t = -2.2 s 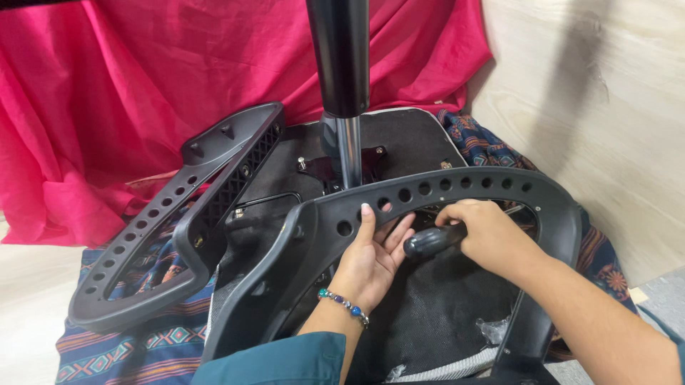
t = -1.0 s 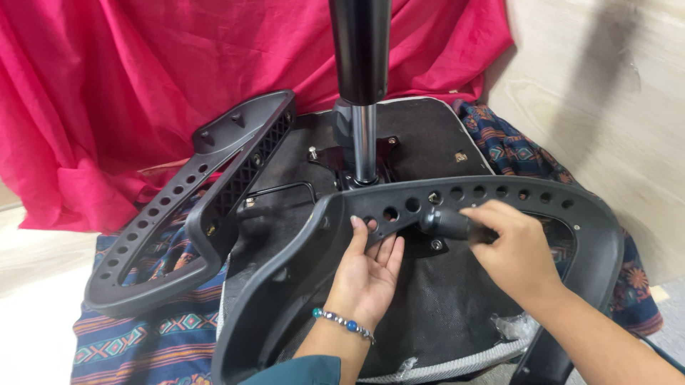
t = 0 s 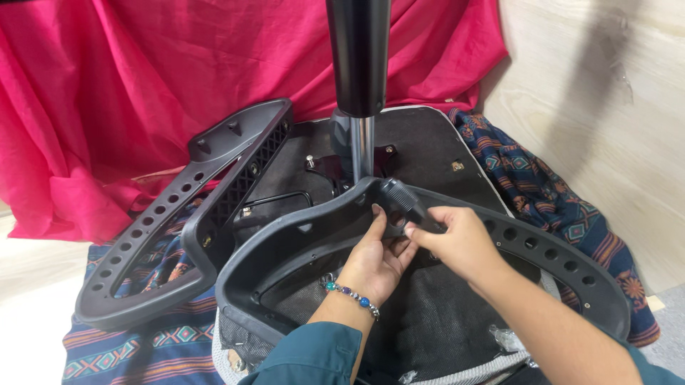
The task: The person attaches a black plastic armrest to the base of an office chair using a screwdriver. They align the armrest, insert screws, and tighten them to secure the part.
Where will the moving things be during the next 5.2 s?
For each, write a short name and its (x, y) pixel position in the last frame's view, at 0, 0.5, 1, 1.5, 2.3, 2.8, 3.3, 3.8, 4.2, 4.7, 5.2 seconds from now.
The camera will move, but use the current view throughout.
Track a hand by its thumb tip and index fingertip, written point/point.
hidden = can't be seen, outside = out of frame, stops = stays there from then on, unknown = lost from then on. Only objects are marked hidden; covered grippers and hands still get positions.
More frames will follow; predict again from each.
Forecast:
black plastic armrest: (370, 203) (374, 205) (379, 209) (382, 210) (383, 210) (386, 207) (386, 208) (387, 208) (379, 212) (375, 211) (387, 209)
black-handled screwdriver: (430, 224) (427, 226) (429, 226) (433, 228) (433, 227) (464, 180) (463, 183) (443, 194) (402, 209) (393, 217) (431, 211)
left hand: (378, 207)/(399, 215) (379, 214)/(396, 218) (389, 225)/(396, 227) (402, 234)/(400, 228) (405, 235)/(404, 230) (404, 237)/(399, 232) (404, 238)/(401, 233) (404, 236)/(403, 236) (395, 233)/(401, 233) stops
right hand: (410, 232)/(408, 230) (405, 230)/(413, 237) (408, 232)/(413, 231) (412, 233)/(413, 228) (413, 234)/(416, 234) (453, 194)/(455, 167) (441, 197)/(459, 167) (427, 209)/(440, 178) (389, 235)/(390, 210) (393, 230)/(380, 208) (399, 214)/(410, 212)

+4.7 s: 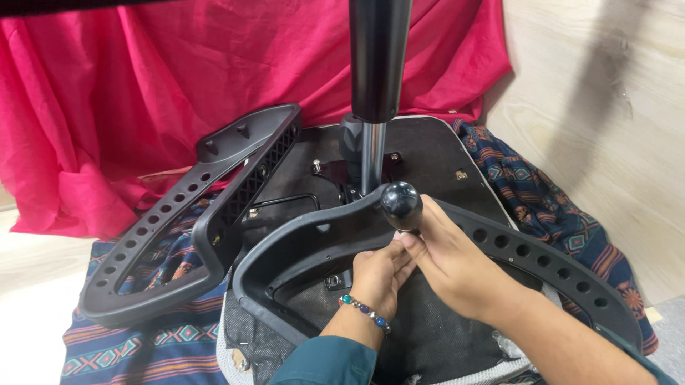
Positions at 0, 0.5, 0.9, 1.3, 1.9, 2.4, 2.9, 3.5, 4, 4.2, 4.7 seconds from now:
black-handled screwdriver: (405, 220) (440, 216) (436, 203) (456, 190) (441, 210) (440, 182) (441, 205) (440, 188) (438, 204) (439, 202) (418, 183)
right hand: (404, 233)/(392, 211) (409, 218)/(418, 217) (425, 222)/(412, 208) (421, 203)/(428, 201) (427, 237)/(424, 215) (439, 179)/(411, 181) (429, 231)/(426, 211) (414, 200)/(410, 178) (431, 232)/(418, 215) (414, 227)/(424, 212) (410, 191)/(384, 190)

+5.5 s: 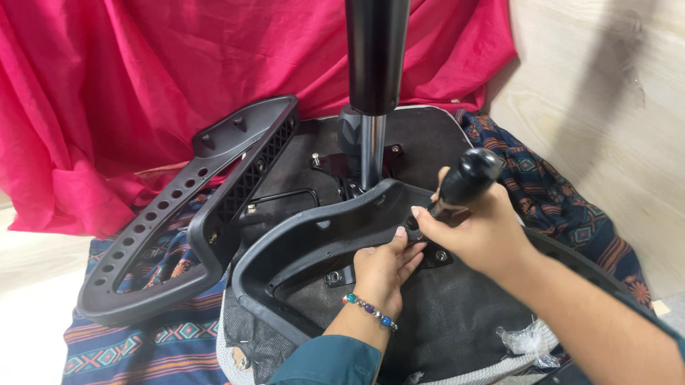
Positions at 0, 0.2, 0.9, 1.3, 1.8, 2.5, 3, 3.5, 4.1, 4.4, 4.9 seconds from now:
black plastic armrest: (394, 210) (394, 208) (385, 213) (391, 210) (385, 211) (391, 210) (385, 211) (393, 210) (373, 216) (393, 211) (379, 216)
black-handled screwdriver: (449, 200) (452, 194) (412, 208) (441, 191) (416, 198) (418, 192) (445, 204) (436, 203) (398, 220) (445, 203) (405, 216)
right hand: (417, 217)/(431, 202) (423, 214)/(434, 203) (411, 238)/(405, 222) (408, 196)/(426, 201) (418, 222)/(399, 216) (402, 227)/(408, 202) (429, 247)/(407, 235) (415, 217)/(414, 207) (404, 244)/(402, 227) (415, 213)/(423, 211) (418, 239)/(398, 229)

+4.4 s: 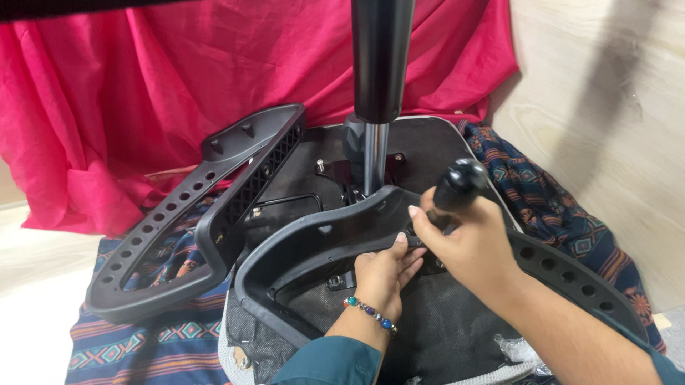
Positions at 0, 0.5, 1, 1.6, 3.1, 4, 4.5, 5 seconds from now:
black plastic armrest: (394, 215) (380, 219) (392, 215) stops
black-handled screwdriver: (444, 206) (405, 218) (439, 197) (442, 193) (432, 207) (537, 193) (547, 200) (511, 214)
left hand: (402, 235)/(410, 242) (403, 240)/(411, 241) (401, 235)/(408, 242) (389, 226)/(405, 234) (389, 225)/(407, 236) (389, 225)/(406, 236) (413, 239)/(406, 236) (409, 237)/(409, 237)
right hand: (415, 216)/(423, 214) (417, 241)/(398, 231) (413, 213)/(427, 208) (436, 225)/(416, 209) (431, 236)/(416, 218) (528, 174)/(525, 182) (550, 180)/(541, 187) (486, 208)/(479, 203)

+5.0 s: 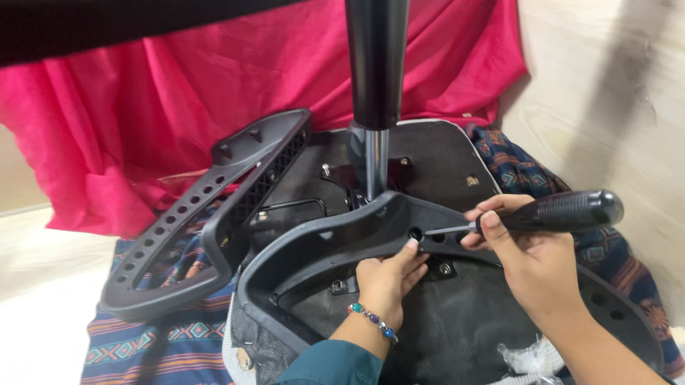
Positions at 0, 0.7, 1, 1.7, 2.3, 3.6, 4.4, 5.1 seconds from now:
black-handled screwdriver: (512, 220) (487, 242) (459, 243) (488, 238) (493, 283) (452, 199) (429, 217) (447, 205)
left hand: (412, 242)/(413, 242) (418, 251)/(415, 246) (418, 248)/(415, 250) (418, 251)/(414, 242) (416, 248)/(413, 244) (377, 231)/(404, 241) stops
right hand: (486, 214)/(480, 209) (462, 249)/(459, 234) (434, 273)/(440, 265) (454, 260)/(464, 222) (449, 266)/(458, 260) (433, 220)/(435, 215) (413, 239)/(425, 230) (418, 225)/(440, 209)

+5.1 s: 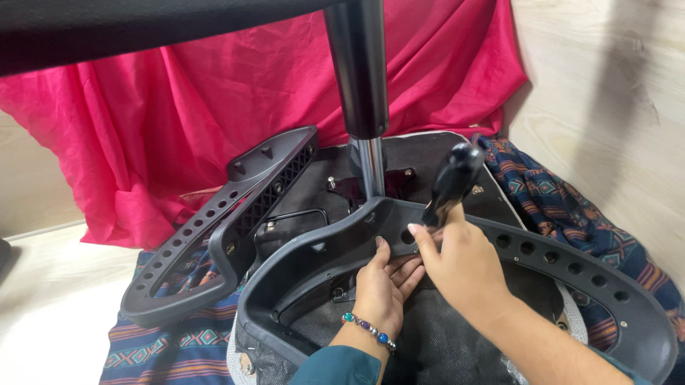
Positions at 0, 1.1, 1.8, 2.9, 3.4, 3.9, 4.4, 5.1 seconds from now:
black-handled screwdriver: (441, 209) (430, 211) (477, 198) (555, 199) (547, 199) (568, 191) (580, 186) (586, 200)
small silver screw: hidden hidden (412, 249) (472, 220) (462, 215) (458, 204) (465, 196) hidden
left hand: (378, 238)/(407, 245) (375, 238)/(405, 248) (374, 237)/(403, 248) (376, 237)/(403, 250) (376, 240)/(412, 266) (446, 210)/(447, 210) (474, 205)/(473, 193) (462, 205)/(468, 207)
right hand: (413, 229)/(435, 213) (406, 232)/(414, 218) (446, 200)/(453, 201) (522, 186)/(521, 197) (511, 188)/(512, 194) (556, 169)/(538, 187) (571, 160)/(547, 184) (577, 175)/(557, 196)

